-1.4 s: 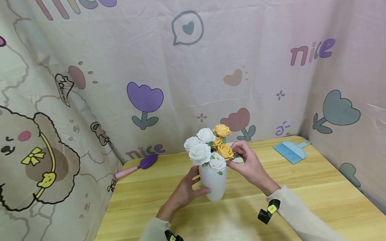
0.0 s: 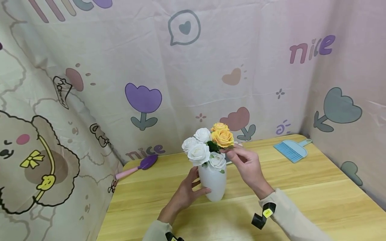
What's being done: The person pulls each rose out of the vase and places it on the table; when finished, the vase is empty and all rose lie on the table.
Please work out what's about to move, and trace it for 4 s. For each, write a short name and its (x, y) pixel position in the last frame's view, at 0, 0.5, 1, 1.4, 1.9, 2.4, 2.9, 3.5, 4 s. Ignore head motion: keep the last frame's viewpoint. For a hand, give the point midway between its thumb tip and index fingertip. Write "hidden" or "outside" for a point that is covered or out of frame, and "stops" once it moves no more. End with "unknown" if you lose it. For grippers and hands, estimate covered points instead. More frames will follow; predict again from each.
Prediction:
yellow rose: (223, 138) (232, 124) (271, 84) (294, 76) (309, 108) (311, 142) (308, 162) (303, 168) (303, 168)
right hand: (222, 153) (224, 140) (253, 103) (284, 96) (307, 124) (310, 154) (312, 174) (312, 176) (298, 157)

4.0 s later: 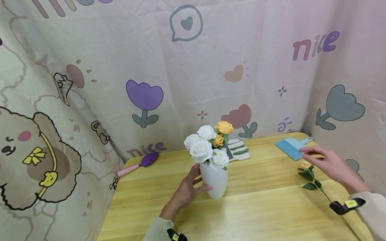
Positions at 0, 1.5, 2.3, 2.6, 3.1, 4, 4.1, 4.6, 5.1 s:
yellow rose: (224, 127) (220, 121) (233, 103) (247, 90) (292, 76) (285, 145) (282, 152) (280, 164) (279, 165)
right hand: (300, 155) (223, 139) (230, 121) (237, 109) (272, 98) (289, 165) (287, 171) (284, 180) (283, 168)

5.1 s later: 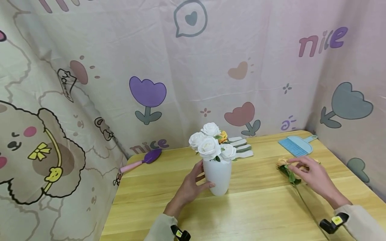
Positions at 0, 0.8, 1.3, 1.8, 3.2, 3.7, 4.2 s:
white rose: (228, 152) (228, 152) (226, 148) (230, 129) (301, 79) (284, 107) (262, 148)
right hand: (287, 166) (229, 166) (228, 160) (229, 147) (278, 95) (279, 125) (262, 163)

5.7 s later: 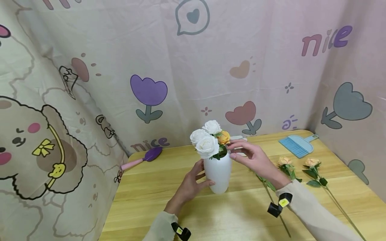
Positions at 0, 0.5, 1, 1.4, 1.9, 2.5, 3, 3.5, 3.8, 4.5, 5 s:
yellow rose: (224, 138) (224, 135) (227, 125) (225, 129) (226, 122) (251, 89) (303, 73) (249, 134) (242, 150) (236, 164) (237, 164)
right hand: (227, 154) (221, 150) (225, 141) (222, 146) (221, 139) (239, 108) (286, 92) (248, 148) (240, 165) (236, 180) (239, 176)

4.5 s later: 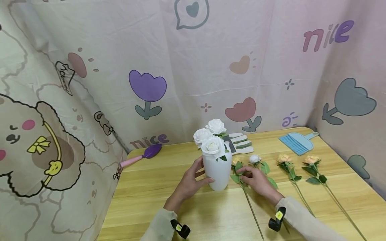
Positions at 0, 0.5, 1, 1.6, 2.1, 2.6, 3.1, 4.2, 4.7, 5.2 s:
white rose: (213, 147) (213, 147) (213, 147) (213, 147) (213, 147) (213, 147) (209, 149) (186, 114) (117, 97) (172, 145)
left hand: (207, 167) (207, 167) (207, 167) (206, 166) (198, 155) (202, 151) (209, 152) (190, 121) (129, 110) (170, 157)
right hand: (236, 177) (239, 173) (231, 159) (221, 161) stops

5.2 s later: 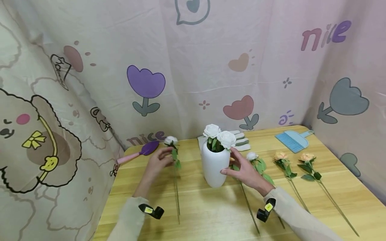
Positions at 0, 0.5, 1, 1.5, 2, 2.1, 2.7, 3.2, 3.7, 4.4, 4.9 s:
white rose: (171, 141) (187, 155) stops
white rose: (212, 131) (212, 131) (212, 131) (212, 131) (212, 131) (211, 131) (207, 123) (175, 98) (128, 97) (159, 155) (164, 162)
left hand: (168, 154) (184, 167) (184, 172) (178, 154) (201, 146) (203, 145) (204, 137) (182, 114) (134, 110) (156, 167) (160, 175)

